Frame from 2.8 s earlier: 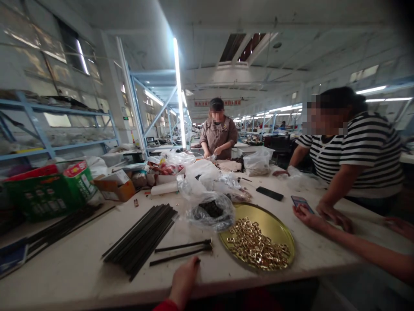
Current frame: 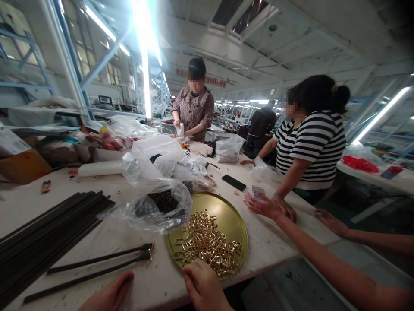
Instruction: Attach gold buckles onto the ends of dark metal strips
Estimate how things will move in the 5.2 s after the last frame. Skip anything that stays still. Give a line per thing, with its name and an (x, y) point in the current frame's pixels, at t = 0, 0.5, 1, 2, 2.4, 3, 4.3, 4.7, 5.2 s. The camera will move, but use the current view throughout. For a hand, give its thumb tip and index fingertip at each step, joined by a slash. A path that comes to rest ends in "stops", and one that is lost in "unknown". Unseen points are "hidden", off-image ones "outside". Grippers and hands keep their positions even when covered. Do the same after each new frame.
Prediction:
dark strip: hidden hidden (164, 306) (161, 303) (156, 301) (151, 296) (161, 287) (165, 290) outside
gold buckle: hidden hidden hidden hidden (151, 310) (145, 297) hidden hidden outside
small dark loop: hidden hidden hidden hidden hidden hidden (156, 292) (157, 295) outside

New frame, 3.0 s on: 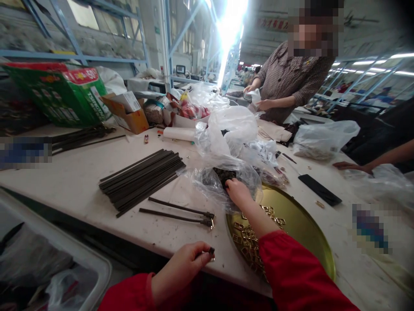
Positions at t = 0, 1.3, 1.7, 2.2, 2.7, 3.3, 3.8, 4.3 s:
dark strip: (208, 251) (219, 267) (223, 273) (222, 295) (222, 300) (220, 305) outside (220, 307)
gold buckle: (213, 258) hidden hidden (228, 278) (229, 287) (239, 299) (236, 309) hidden
small dark loop: hidden (224, 262) (225, 266) (223, 284) (223, 291) (222, 299) (221, 306) hidden
left hand: (213, 257)/(214, 263) (221, 265)/(227, 258) (218, 265)/(225, 252) (219, 286)/(229, 257) (216, 299)/(228, 261) outside/(220, 291) outside/(220, 305) outside/(225, 296)
right hand: (228, 189)/(225, 188) (222, 266)/(223, 262) (233, 266)/(227, 258) (227, 291)/(225, 284) (221, 300)/(219, 279) (227, 301)/(228, 297) (225, 308)/(224, 310) (224, 304)/(216, 291)

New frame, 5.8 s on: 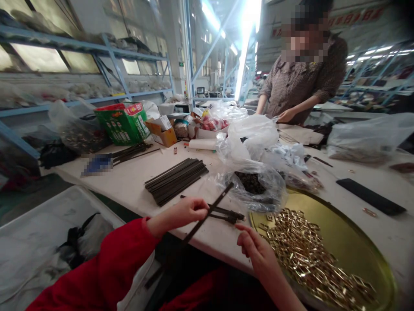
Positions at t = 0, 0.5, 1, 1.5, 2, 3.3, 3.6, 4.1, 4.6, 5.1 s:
dark strip: (192, 233) (231, 273) (223, 261) (223, 249) (224, 236) (244, 254) (244, 256) (242, 241) (240, 239) (241, 235)
small dark loop: hidden hidden hidden hidden (255, 186) (254, 250) (250, 253) (242, 241) (243, 237) (241, 235)
left hand: (205, 212)/(207, 214) (249, 264)/(253, 266) (242, 244)/(249, 251) (238, 240)/(240, 234) (235, 225)/(237, 226) (241, 253)/(239, 263) (243, 257)/(246, 244) (237, 245)/(241, 251) (249, 245)/(247, 247) (245, 241)/(244, 251)
right hand: (244, 232)/(236, 227) (255, 234)/(249, 241) (252, 224)/(245, 231) (256, 187)/(254, 180) (257, 190)/(254, 187) (258, 249)/(257, 245) (251, 254)/(251, 248) (266, 224)/(269, 226) (250, 246)/(251, 245) (253, 245)/(251, 238)

